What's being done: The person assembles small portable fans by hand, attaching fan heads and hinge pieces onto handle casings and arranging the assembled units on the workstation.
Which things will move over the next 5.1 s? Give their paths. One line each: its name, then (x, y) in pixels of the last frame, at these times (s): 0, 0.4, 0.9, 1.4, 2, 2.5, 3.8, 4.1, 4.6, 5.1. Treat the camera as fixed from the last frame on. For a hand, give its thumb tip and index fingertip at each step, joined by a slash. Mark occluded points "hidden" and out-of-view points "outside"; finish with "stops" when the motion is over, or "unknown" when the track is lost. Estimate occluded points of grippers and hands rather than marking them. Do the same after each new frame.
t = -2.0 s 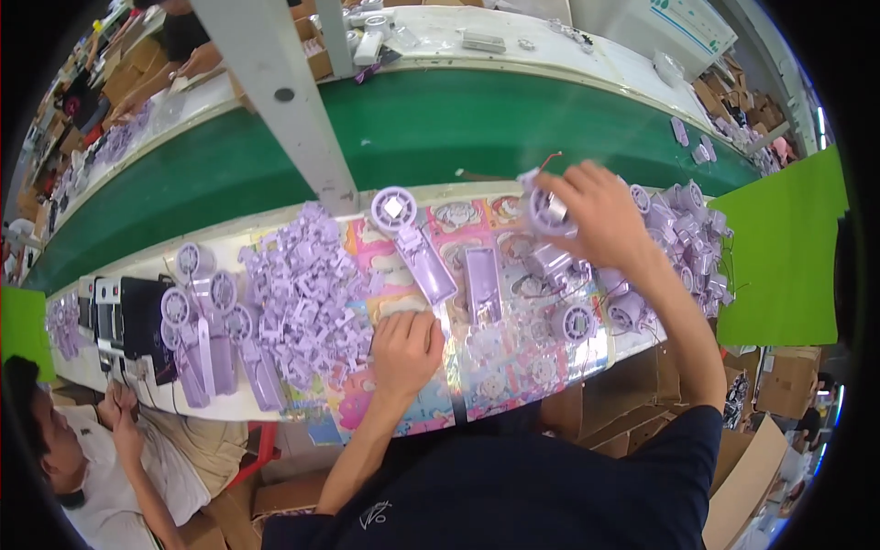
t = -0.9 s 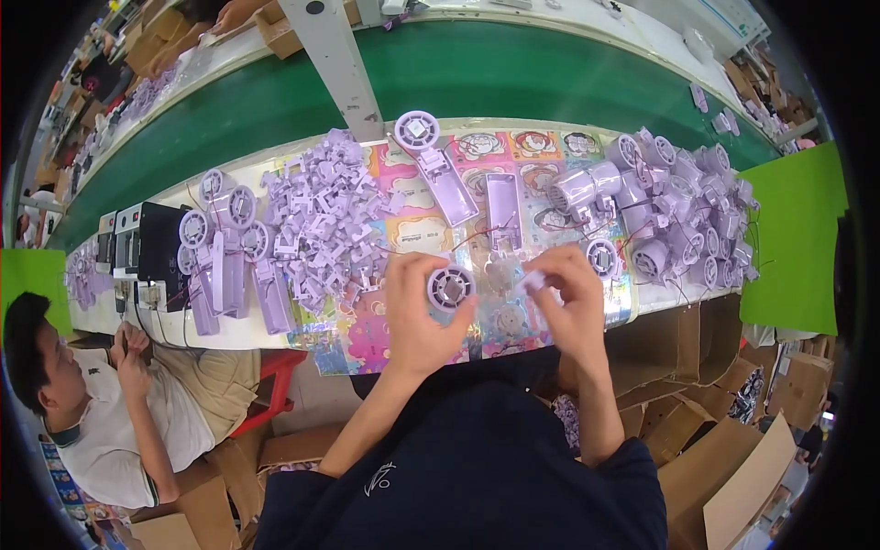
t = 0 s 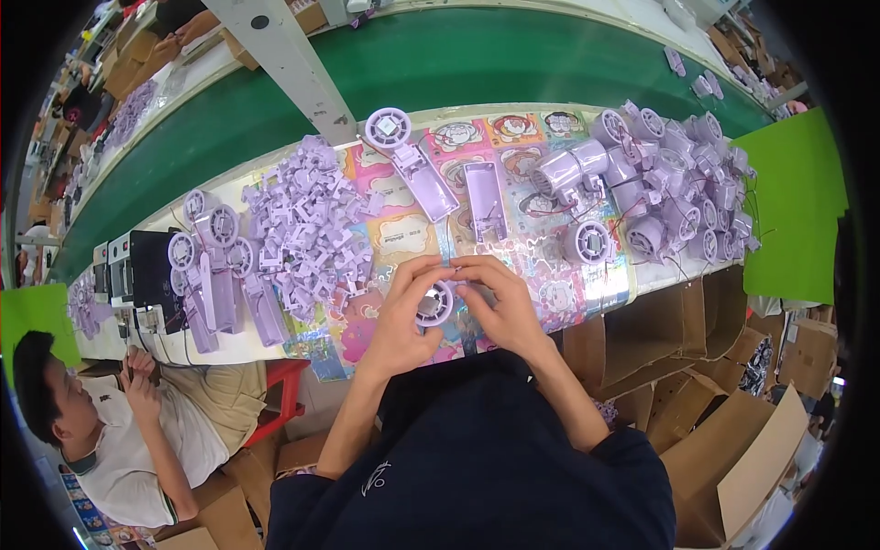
round purple fan head: (432, 302) (429, 317) (431, 314) (528, 286) (576, 299) (561, 298) (407, 170) (395, 121) stops
purple handle casing: (484, 198) (484, 198) (484, 198) (484, 198) (537, 252) (496, 268) (406, 231) (407, 180) (416, 185) (416, 185)
small purple hinge piece: (458, 285) (460, 289) (462, 296) (548, 254) (564, 273) (527, 278) (410, 206) (401, 154) stops
purple fan with handle: (410, 162) (410, 162) (410, 162) (410, 162) (410, 162) (410, 162) (450, 155) stops
left hand: (431, 322)/(450, 272) (448, 323)/(439, 274) (450, 302)/(443, 296) (492, 273)/(508, 231) (521, 265)/(542, 226) (505, 292)/(519, 250) (415, 219)/(406, 203) (426, 179)/(379, 156) (394, 212)/(361, 171) (394, 218)/(377, 196)
right hand: (460, 291)/(454, 270) (461, 296)/(456, 275) (457, 308)/(455, 286) (493, 302)/(534, 260) (542, 311)/(589, 274) (550, 315)/(555, 266) (455, 223)/(465, 207) (460, 225)/(461, 210) (462, 225)/(461, 201) (465, 224)/(469, 195)

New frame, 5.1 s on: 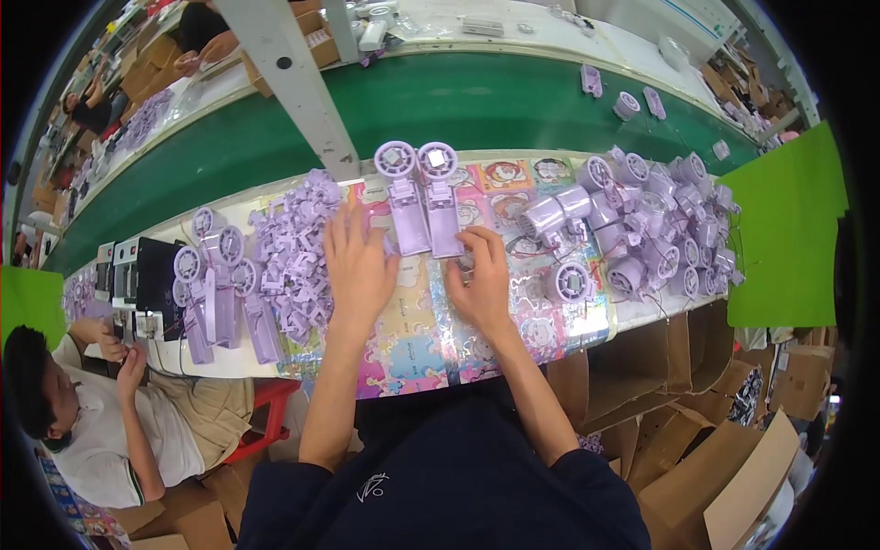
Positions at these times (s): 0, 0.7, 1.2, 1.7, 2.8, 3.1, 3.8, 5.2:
round purple fan head: (626, 106) (626, 106) (626, 106) (626, 106) (626, 106) (556, 87) (424, 297) (417, 334)
small purple hinge piece: hidden (388, 263) (388, 263) (388, 263) (388, 263) (388, 263) (388, 263) (446, 314)
left hand: (390, 254)/(376, 232) (331, 185)/(330, 177) (366, 199)/(372, 190) (401, 321)/(404, 317) (417, 321)/(421, 310) (424, 324)/(423, 312) (444, 336)/(413, 296) (433, 342)/(426, 307)
right hand: (456, 263)/(461, 236) (456, 261)/(462, 236) (457, 261)/(462, 236) (419, 284)/(414, 250) (531, 132)/(531, 112) (568, 115)/(565, 81) (431, 327)/(433, 279) (465, 321)/(448, 298)

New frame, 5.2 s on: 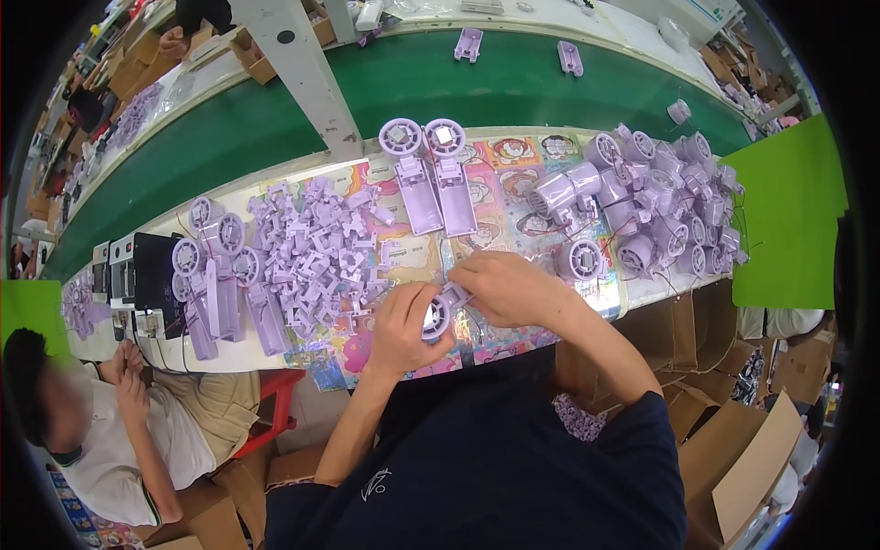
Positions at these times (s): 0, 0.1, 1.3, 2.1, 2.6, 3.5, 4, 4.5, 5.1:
round purple fan head: (433, 316) (433, 317) (431, 305) (423, 289) (418, 314) (549, 294) (524, 290) (506, 294) (397, 170)
purple handle casing: (467, 45) (467, 45) (467, 45) (405, 65) (460, 228) (488, 274) (467, 302) (439, 310) (355, 238)
small purple hinge piece: (455, 294) (453, 294) (452, 287) (456, 289) (451, 304) (519, 294) (482, 292) (471, 292) (375, 211)
left hand: (443, 323)/(435, 288) (441, 323)/(435, 288) (443, 299)/(440, 293) (449, 296)/(446, 285) (438, 309)/(434, 296) (462, 306)/(470, 248) (457, 313)/(463, 267) (467, 307)/(464, 269) (380, 225)/(367, 196)
right hand: (474, 301)/(456, 278) (472, 300)/(453, 280) (458, 301)/(451, 278) (430, 72)/(435, 71) (513, 242)/(510, 232) (520, 315)/(544, 252) (506, 307)/(508, 253) (501, 308)/(493, 253) (482, 276)/(496, 241)

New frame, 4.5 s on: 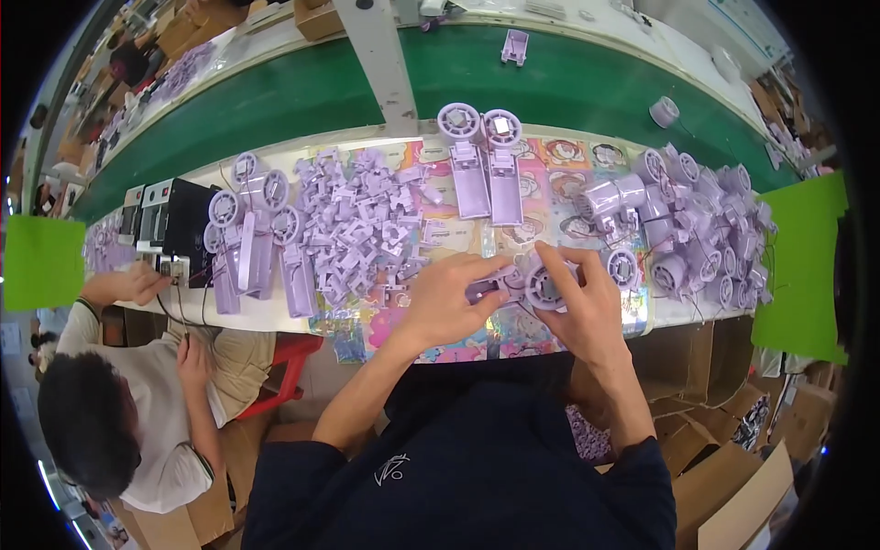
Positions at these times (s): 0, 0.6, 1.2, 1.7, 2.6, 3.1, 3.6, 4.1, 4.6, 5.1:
round purple fan head: (549, 286) (460, 147) (516, 120) (596, 140) stops
purple handle casing: (483, 290) (408, 206) (472, 175) (564, 166) (552, 179) stops
small purple hinge piece: (513, 280) (432, 183) (495, 152) (579, 157) stops
purple handle casing: (514, 47) (514, 47) (514, 47) (514, 47) (457, 41) (531, 254) (493, 290) (483, 293) (494, 265) (494, 265)
round purple fan head: (664, 111) (664, 111) (664, 111) (664, 111) (664, 111) (664, 111) (664, 111) (664, 111) (664, 111) (566, 74)
small purple hinge piece: hidden hidden hidden hidden hidden hidden hidden hidden (495, 235) (529, 255)
left hand: (503, 297)/(505, 259) (430, 201)/(420, 171) (479, 169)/(457, 145) (552, 161)/(548, 135) (438, 56)/(435, 51) (454, 270)/(475, 268) (451, 291)/(470, 273) (467, 313)/(479, 296) (451, 305)/(465, 286) (540, 99)/(563, 88)
right hand: (536, 303)/(538, 246) (520, 270)/(540, 237) (518, 264)/(525, 245) (513, 265)/(519, 249) (509, 262)/(514, 254) (535, 261)/(538, 257) (469, 232)/(458, 208) (429, 236)/(423, 216) (490, 250)/(501, 223) (526, 263)/(537, 249)

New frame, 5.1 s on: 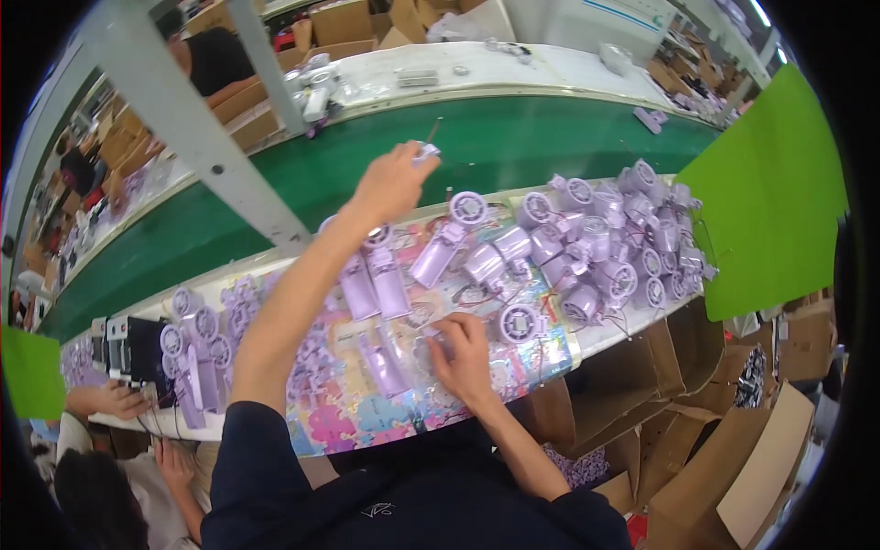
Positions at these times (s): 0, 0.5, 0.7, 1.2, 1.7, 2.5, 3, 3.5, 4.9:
purple handle casing: (382, 363) (382, 363) (382, 363) (382, 363) (382, 363) (382, 363) (387, 349) (382, 351) (390, 384)
round purple fan head: (419, 154) (402, 160) (371, 221) (357, 394) (376, 403) (389, 413) (433, 375) (451, 364) (427, 390)
small purple hinge piece: (432, 333) (428, 344) (422, 330) (456, 348) (410, 383) (428, 393) (440, 339) (449, 341) (410, 383)
left hand: (411, 182)/(430, 162) (400, 161)/(403, 138) (360, 217)/(361, 189) (378, 381)/(376, 354) (402, 401)/(392, 368) (418, 400)/(415, 388) (408, 354)/(370, 314) (385, 364)/(364, 319) (409, 396)/(409, 364)
right hand: (432, 340)/(436, 326) (421, 345)/(434, 332) (418, 343)/(429, 323) (446, 364)/(451, 332) (416, 394)/(407, 373) (427, 403)/(427, 380) (441, 334)/(448, 325) (448, 381)/(441, 356) (460, 397)/(416, 381)

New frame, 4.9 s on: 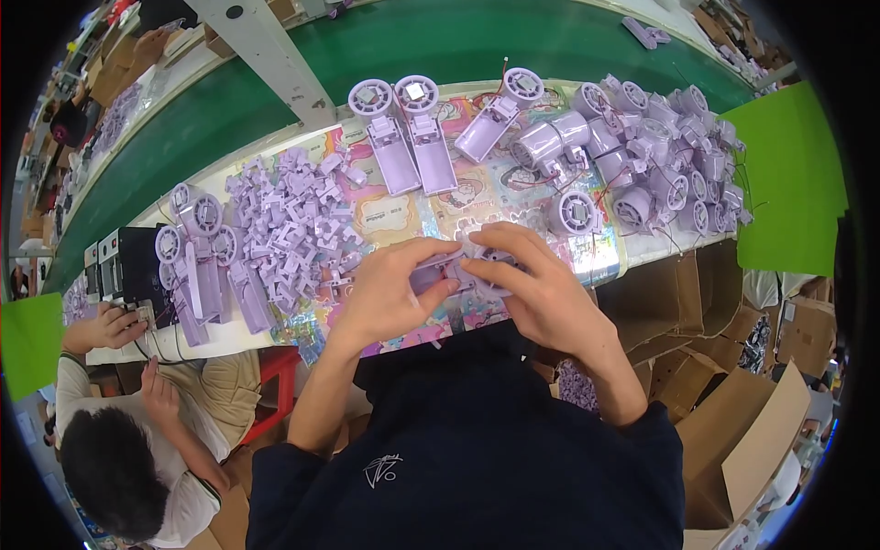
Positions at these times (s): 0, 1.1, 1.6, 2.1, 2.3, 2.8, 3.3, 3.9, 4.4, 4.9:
purple handle casing: (432, 271) (383, 144) (393, 153) stops
round purple fan head: (492, 272) (374, 75) stops
small purple hinge piece: (461, 268) (381, 112) stops
small purple hinge piece: hidden hidden hidden hidden (377, 237) (394, 223) (470, 212) (474, 204) (451, 222) hidden
left hand: (453, 286)/(455, 248) (395, 129)/(365, 115) (390, 171)/(343, 141) (433, 269)/(430, 258) (436, 270)/(429, 253) (436, 266)/(430, 251) (428, 277)/(447, 249) (448, 212)/(447, 208) (454, 229)/(459, 196) (412, 230)/(412, 208)
right hand: (514, 290)/(469, 265) (473, 242)/(474, 222) (469, 244)/(472, 225) (437, 237)/(437, 225) (376, 248)/(380, 224) (397, 231)/(394, 214) (471, 225)/(468, 210) (478, 214)/(477, 197) (461, 231)/(459, 212) (478, 220)/(478, 201)

